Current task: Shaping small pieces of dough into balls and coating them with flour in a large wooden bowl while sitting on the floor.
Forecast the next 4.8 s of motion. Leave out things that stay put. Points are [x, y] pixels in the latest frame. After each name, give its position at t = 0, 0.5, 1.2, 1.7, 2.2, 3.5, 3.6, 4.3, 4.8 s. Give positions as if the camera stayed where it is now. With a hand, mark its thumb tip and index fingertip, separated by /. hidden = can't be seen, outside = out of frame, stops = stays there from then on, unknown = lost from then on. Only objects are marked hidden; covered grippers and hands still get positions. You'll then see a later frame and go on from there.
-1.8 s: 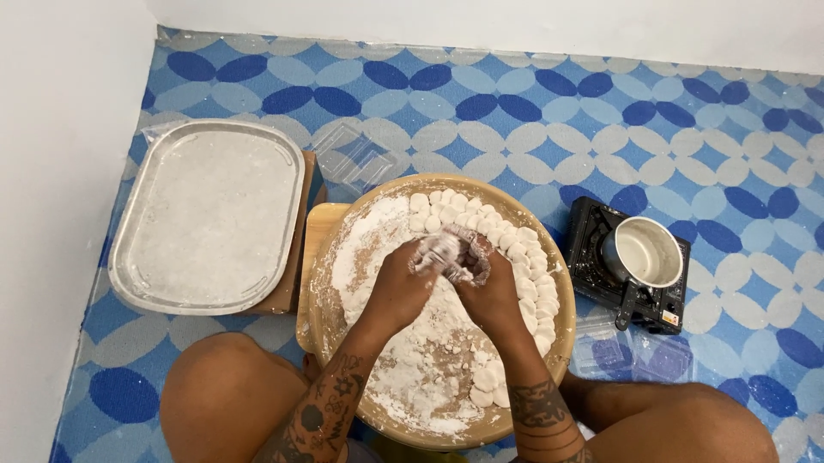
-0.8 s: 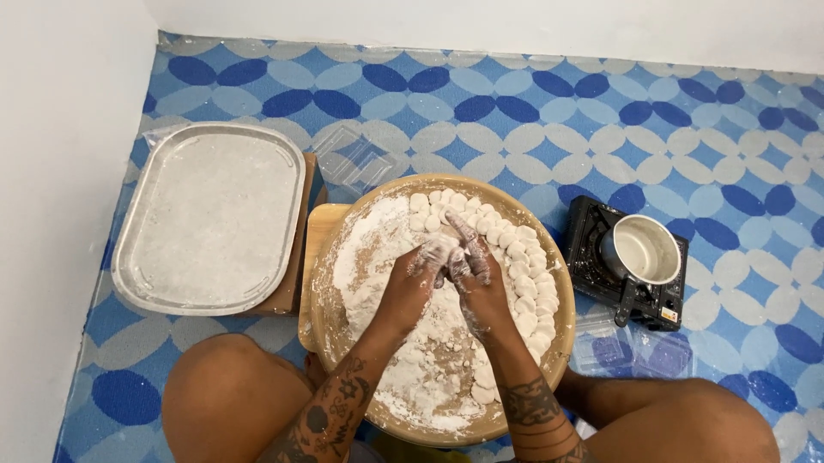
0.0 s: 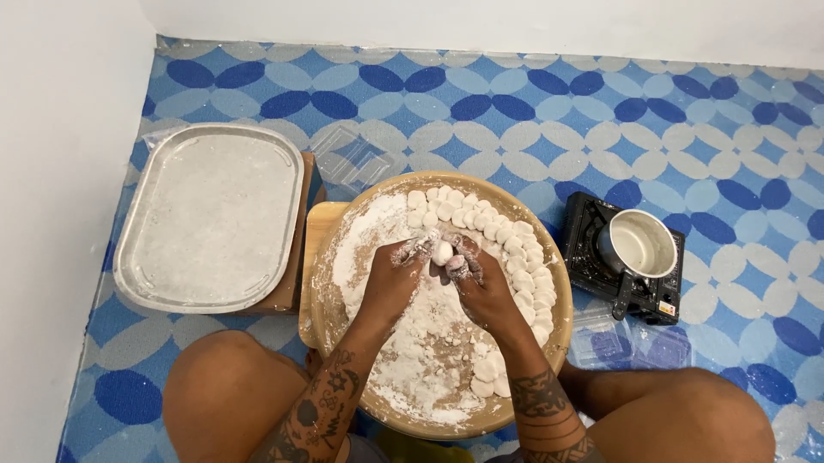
left hand: [419, 254]/[427, 276] [421, 259]/[427, 246] [417, 271]/[424, 248] [420, 268]/[422, 254] [437, 247]/[437, 278] [422, 253]/[423, 250] [417, 256]/[426, 267] [414, 257]/[419, 251] [412, 265]/[430, 263]
right hand: [452, 255]/[437, 238] [454, 247]/[446, 238] [478, 239]/[456, 226] [456, 243]/[437, 252] [445, 264]/[438, 226] [452, 252]/[453, 218] [452, 253]/[448, 222] [447, 255]/[446, 222] [450, 255]/[456, 214]

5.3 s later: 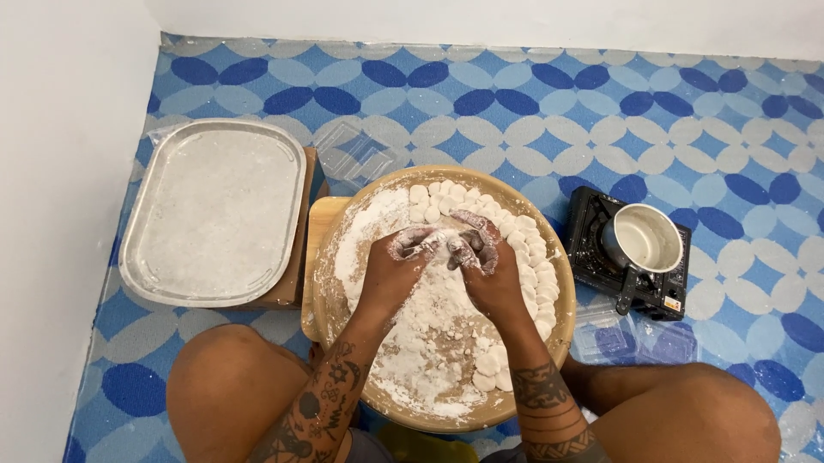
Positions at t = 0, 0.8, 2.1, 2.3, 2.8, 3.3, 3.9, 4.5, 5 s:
small white dough ball: [444, 238] [463, 223] [442, 217] stops
small white dough ball: hidden hidden [379, 279] [381, 279] [413, 261] [429, 259] [402, 239] [411, 256] [367, 240]
left hand: [430, 250]/[432, 241] [406, 232]/[408, 215] [359, 285]/[363, 284] [358, 284]/[363, 284] [383, 283]/[407, 246] [415, 272]/[426, 243] [397, 250]/[396, 229] [397, 270]/[411, 241] [380, 250]/[376, 233]
right hand: [457, 245]/[461, 220] [463, 224]/[465, 219] [403, 289]/[392, 273] [402, 290]/[390, 274] [419, 268]/[416, 256] [444, 272]/[443, 263] [438, 268]/[437, 238] [429, 266]/[432, 251] [420, 264]/[413, 254]

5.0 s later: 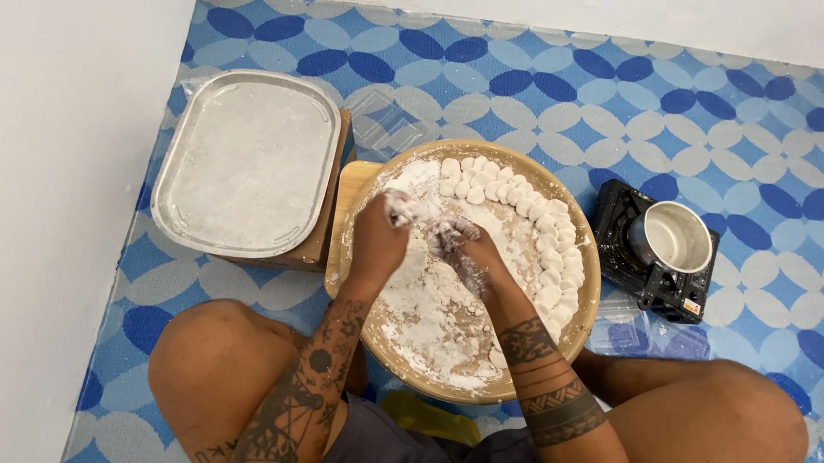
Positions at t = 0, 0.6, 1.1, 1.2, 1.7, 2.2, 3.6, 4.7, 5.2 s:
small white dough ball: [400, 208] [385, 207] [410, 210] [424, 215] [471, 223] [482, 219] [474, 222] [472, 224] [481, 218]
left hand: [412, 220]/[410, 202] [401, 212]/[396, 202] [409, 225]/[406, 201] [429, 224]/[416, 202] [458, 233]/[464, 217] [460, 242]/[477, 230] [466, 239]/[468, 216] [470, 232]/[466, 217] [470, 242]/[459, 196]
right hand: [448, 239]/[441, 229] [423, 265]/[417, 255] [428, 238]/[425, 229] [451, 219]/[444, 209] [475, 235]/[475, 221] [498, 222]/[498, 217] [489, 237]/[489, 211] [489, 244]/[486, 235] [489, 213]/[488, 205]

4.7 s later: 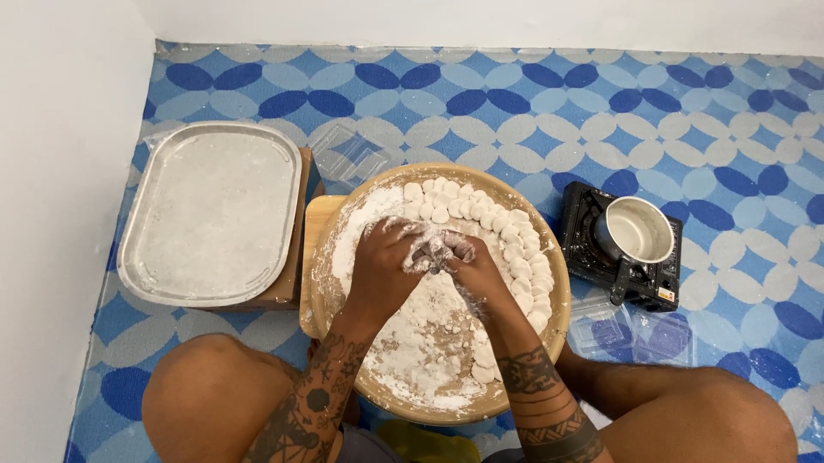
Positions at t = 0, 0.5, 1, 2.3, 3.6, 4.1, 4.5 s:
small white dough ball: [434, 246] [440, 238] [433, 247] [438, 237] [431, 235] stops
left hand: [430, 254]/[425, 240] [432, 263]/[417, 220] [411, 265]/[431, 254] [417, 259]/[421, 248] [419, 247]/[420, 238] [405, 255]/[380, 240] [402, 259]/[409, 247]
right hand: [453, 262]/[450, 254] [448, 233]/[447, 225] [443, 247]/[434, 217] [437, 243]/[438, 208] [445, 239]/[442, 208] [438, 241]/[451, 205] [431, 240]/[438, 222]

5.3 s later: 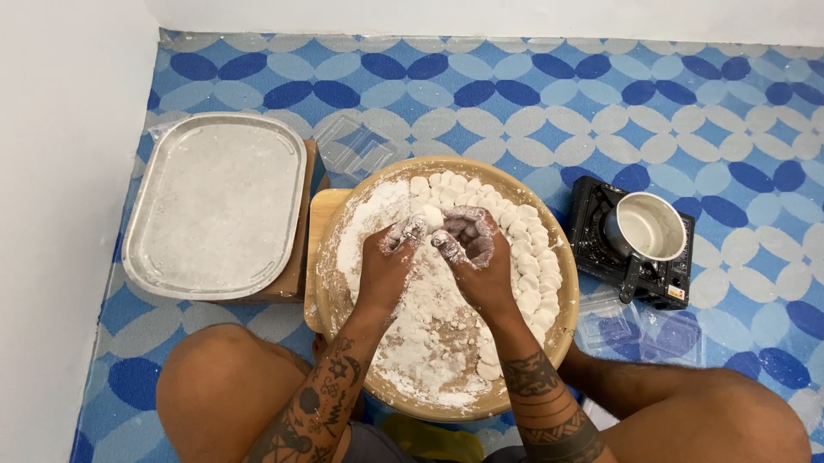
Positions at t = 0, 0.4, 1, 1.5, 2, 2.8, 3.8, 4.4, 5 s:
small white dough ball: [431, 217] [446, 228] [446, 235] [436, 227] [435, 228] [419, 225] [441, 224] [435, 230] [463, 211]
left hand: [409, 240]/[415, 234] [405, 247]/[403, 231] [415, 254]/[429, 247] [415, 245]/[426, 245] [415, 249]/[428, 244] [397, 240]/[404, 232] [402, 232]/[407, 231] [410, 237]/[404, 219] [371, 291]/[378, 269]
right hand: [441, 236]/[452, 213] [447, 235]/[454, 193] [451, 234]/[451, 204] [452, 234]/[453, 211] [449, 238]/[438, 214] [434, 235]/[440, 221] [454, 237]/[446, 204] [447, 241]/[441, 221] [458, 217]/[469, 209]

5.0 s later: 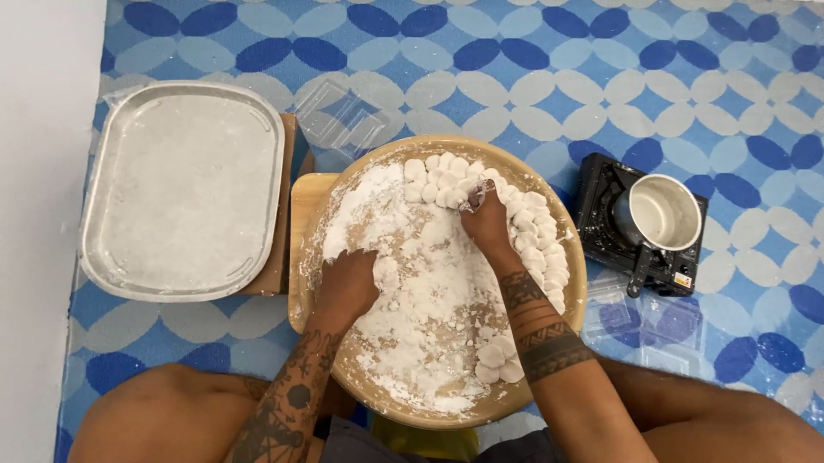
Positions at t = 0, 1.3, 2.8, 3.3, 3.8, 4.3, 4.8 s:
small white dough piece: [385, 270] [387, 268] [414, 258] [415, 250] [413, 242] [395, 233] [359, 236]
left hand: [366, 286]/[374, 260] [362, 283]/[369, 260] [388, 279]/[404, 250] [388, 275]/[400, 245] [393, 261]/[403, 232] [376, 254]/[385, 224] [364, 244]/[363, 223]
right hand: [462, 201]/[475, 192] [406, 283]/[400, 259] [432, 248]/[429, 240] [433, 248]/[427, 246] [430, 252]/[433, 240] [420, 231]/[421, 226] [401, 251]/[405, 233]

